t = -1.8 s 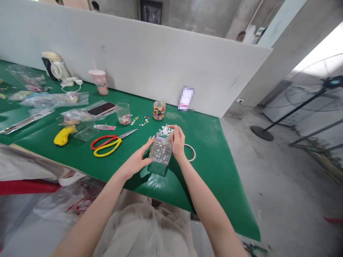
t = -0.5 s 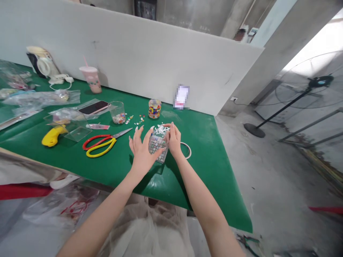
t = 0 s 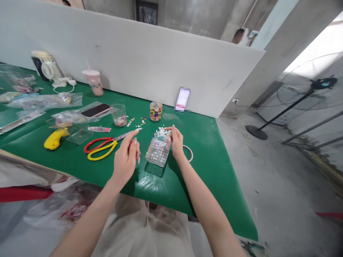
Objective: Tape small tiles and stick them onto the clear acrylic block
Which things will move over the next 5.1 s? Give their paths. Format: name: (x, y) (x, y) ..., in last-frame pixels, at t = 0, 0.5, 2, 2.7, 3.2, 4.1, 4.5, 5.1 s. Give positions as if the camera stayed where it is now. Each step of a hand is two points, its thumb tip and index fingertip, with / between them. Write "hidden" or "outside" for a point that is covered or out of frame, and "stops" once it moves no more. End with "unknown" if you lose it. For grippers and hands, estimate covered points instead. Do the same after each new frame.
thin white tape roll: (186, 153) (186, 153) (186, 153) (186, 153) (180, 150) (180, 152) (181, 153) (180, 143)
left hand: (136, 140)/(138, 131) (160, 138)/(161, 133) (157, 138)/(156, 141) (162, 134)/(160, 137) (162, 134)/(162, 136) (175, 131)/(174, 132) (172, 129)/(172, 134) (166, 127)/(168, 130)
right hand: (167, 127)/(164, 127) (168, 127)/(166, 126) (162, 130)/(160, 131) (163, 130)/(164, 130) (176, 157)/(178, 153) (173, 159)/(175, 155) (169, 161)/(173, 158) (179, 143)/(179, 144)

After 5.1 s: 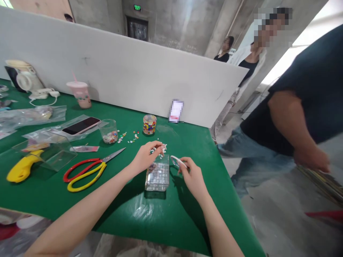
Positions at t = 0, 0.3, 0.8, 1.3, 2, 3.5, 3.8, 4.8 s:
thin white tape roll: (179, 163) (176, 159) (173, 162) (171, 166) (172, 164) (172, 158) (172, 158) (171, 138)
left hand: (163, 147)/(165, 149) (168, 150)/(172, 150) (173, 160)/(177, 144) (171, 174)/(180, 153) (174, 167)/(177, 152) (135, 138)/(132, 135) (136, 143)/(133, 138) (162, 123)/(156, 134)
right hand: (178, 162)/(177, 163) (178, 166)/(177, 164) (169, 179)/(166, 174) (170, 184)/(166, 187) (168, 181)/(166, 181) (176, 170)/(170, 166) (176, 170)/(170, 168) (196, 140)/(184, 150)

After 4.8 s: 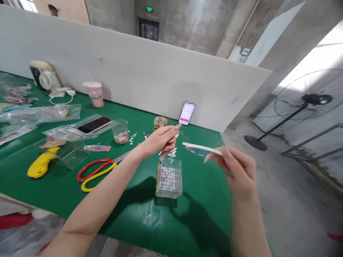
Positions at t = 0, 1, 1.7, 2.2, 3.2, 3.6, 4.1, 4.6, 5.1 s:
thin white tape roll: (203, 150) (204, 148) (203, 149) (202, 148) (191, 141) (215, 142) (196, 164) hidden hidden
small green tile: (177, 134) (184, 143) (183, 143) (185, 144) (176, 132) (146, 114) (173, 130) (227, 162) (235, 152)
left hand: (181, 128)/(174, 140) (188, 134)/(180, 149) (187, 132)/(182, 147) (190, 132)/(180, 150) (181, 127)/(175, 140) (152, 108)/(150, 120) (182, 130)/(181, 140) (227, 150)/(227, 134) (214, 164)/(214, 170)
right hand: (222, 151)/(206, 159) (223, 147)/(212, 160) (220, 149)/(212, 163) (218, 148)/(210, 162) (202, 147)/(193, 156) (229, 147)/(217, 153) (187, 158)/(186, 159) (223, 164)/(215, 145) (234, 151)/(223, 139)

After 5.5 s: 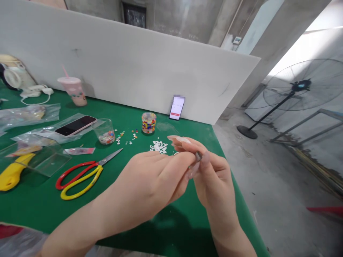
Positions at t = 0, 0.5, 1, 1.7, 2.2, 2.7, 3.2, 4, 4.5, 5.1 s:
small green tile: (198, 156) (197, 157) (195, 161) (194, 161) (196, 161) (189, 157) (190, 158) (197, 168) (200, 177) (202, 178)
left hand: (193, 164)/(187, 174) (182, 162)/(184, 175) (187, 168)/(183, 179) (182, 169)/(182, 183) (177, 170)/(183, 180) (172, 167)/(177, 181) (177, 165)/(180, 170) (180, 179)/(188, 187) (204, 179)/(192, 193) (195, 192)/(191, 197)
right hand: (203, 152)/(185, 146) (199, 155)/(180, 148) (199, 156)/(181, 150) (195, 156)/(175, 151) (201, 155)/(177, 150) (190, 157)/(173, 146) (197, 149)/(173, 149) (196, 164)/(182, 153) (203, 181)/(204, 166) (207, 180)/(199, 196)

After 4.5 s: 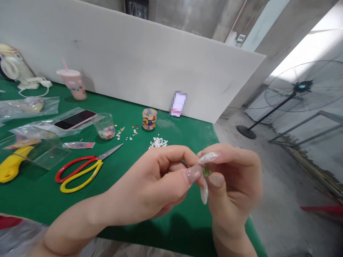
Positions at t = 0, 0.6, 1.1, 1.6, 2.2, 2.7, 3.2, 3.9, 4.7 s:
small green tile: (206, 171) (207, 173) (209, 172) (207, 173) (205, 174) (206, 176) (205, 178) (202, 177) (205, 180)
left hand: (211, 173)/(197, 187) (199, 187)/(197, 192) (199, 187)/(186, 196) (189, 177)/(188, 195) (204, 174)/(195, 193) (203, 176)/(197, 195) (206, 178)/(197, 195) (185, 179)/(196, 194) (200, 179)/(195, 197)
right hand: (209, 175)/(211, 160) (214, 174)/(203, 191) (217, 165)/(206, 192) (203, 165)/(217, 204) (200, 163)/(214, 194) (201, 163)/(216, 194) (197, 170)/(219, 197) (196, 167)/(213, 196) (198, 166)/(206, 202)

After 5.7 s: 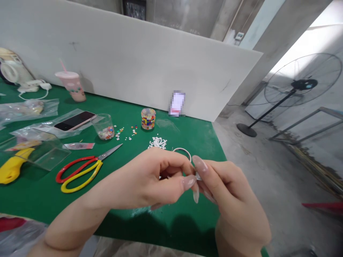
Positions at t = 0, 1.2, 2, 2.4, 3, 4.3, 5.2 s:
small green tile: (198, 176) (196, 176) (199, 176) (204, 172) hidden (126, 106) hidden
left hand: (189, 177)/(187, 195) (186, 179)/(183, 192) (216, 187)/(184, 181) (206, 176)/(189, 175) (189, 166)/(180, 173) (128, 108)/(127, 112) (147, 152)/(141, 156)
right hand: (192, 166)/(197, 197) (185, 168)/(202, 197) (195, 160)/(209, 192) (207, 174)/(205, 179) (209, 175)/(196, 180) (153, 147)/(154, 144) (158, 148)/(157, 147)

